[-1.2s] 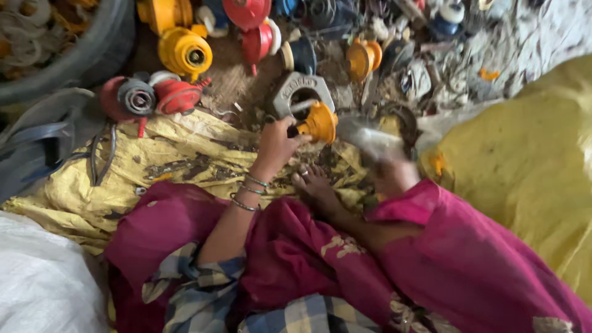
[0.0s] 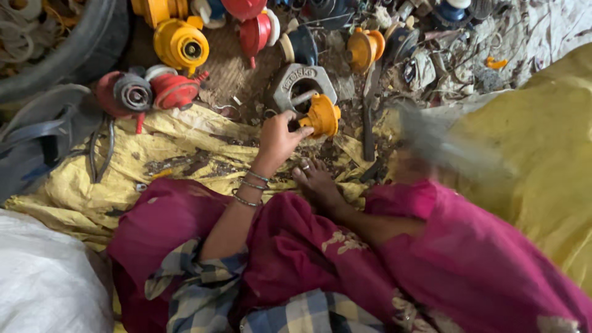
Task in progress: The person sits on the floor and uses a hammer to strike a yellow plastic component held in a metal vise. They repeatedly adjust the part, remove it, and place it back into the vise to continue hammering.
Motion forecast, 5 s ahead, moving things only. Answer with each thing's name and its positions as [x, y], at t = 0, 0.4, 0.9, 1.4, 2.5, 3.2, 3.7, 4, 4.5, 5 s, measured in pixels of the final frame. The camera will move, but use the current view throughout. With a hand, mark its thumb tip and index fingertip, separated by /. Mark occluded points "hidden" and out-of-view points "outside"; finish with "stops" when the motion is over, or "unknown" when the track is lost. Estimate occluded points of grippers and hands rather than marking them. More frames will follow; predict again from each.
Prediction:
yellow plastic regulator housing: [321, 116] [322, 116] [308, 107] [309, 105] [309, 104] [319, 121] [320, 127] [312, 113] stops
steel hammer with wooden handle: [439, 148] [391, 111] [371, 120] [347, 135] [346, 136] [346, 137] [347, 136] [347, 136] [348, 135] [445, 127]
left hand: [313, 130]/[297, 120] [311, 127]/[300, 113] [299, 119]/[287, 109] [303, 126]/[291, 109] [284, 105]/[291, 107] [300, 113]/[301, 116] [310, 122]/[306, 112] [300, 111]/[293, 105] [301, 118]/[295, 112] [301, 119]/[293, 112]

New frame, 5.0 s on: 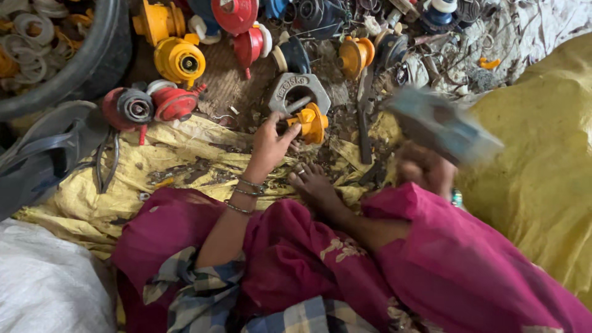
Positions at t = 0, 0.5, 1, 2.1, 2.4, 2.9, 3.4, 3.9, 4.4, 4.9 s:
yellow plastic regulator housing: [310, 123] [313, 121] [317, 121] [314, 120] [313, 113] [296, 104] [309, 114] [311, 116] [297, 118] [298, 106]
steel hammer with wooden handle: [440, 127] [395, 113] [362, 124] [451, 152] [464, 93] [365, 118] [452, 110] [397, 116] [455, 102] [391, 116]
left hand: [298, 126]/[290, 120] [302, 123]/[294, 117] [304, 125]/[297, 119] [304, 121]/[295, 113] [300, 118]/[294, 111] [289, 110]/[276, 107] [299, 129]/[290, 114] [299, 136]/[294, 119] [289, 137]/[278, 122] [285, 129]/[278, 114]

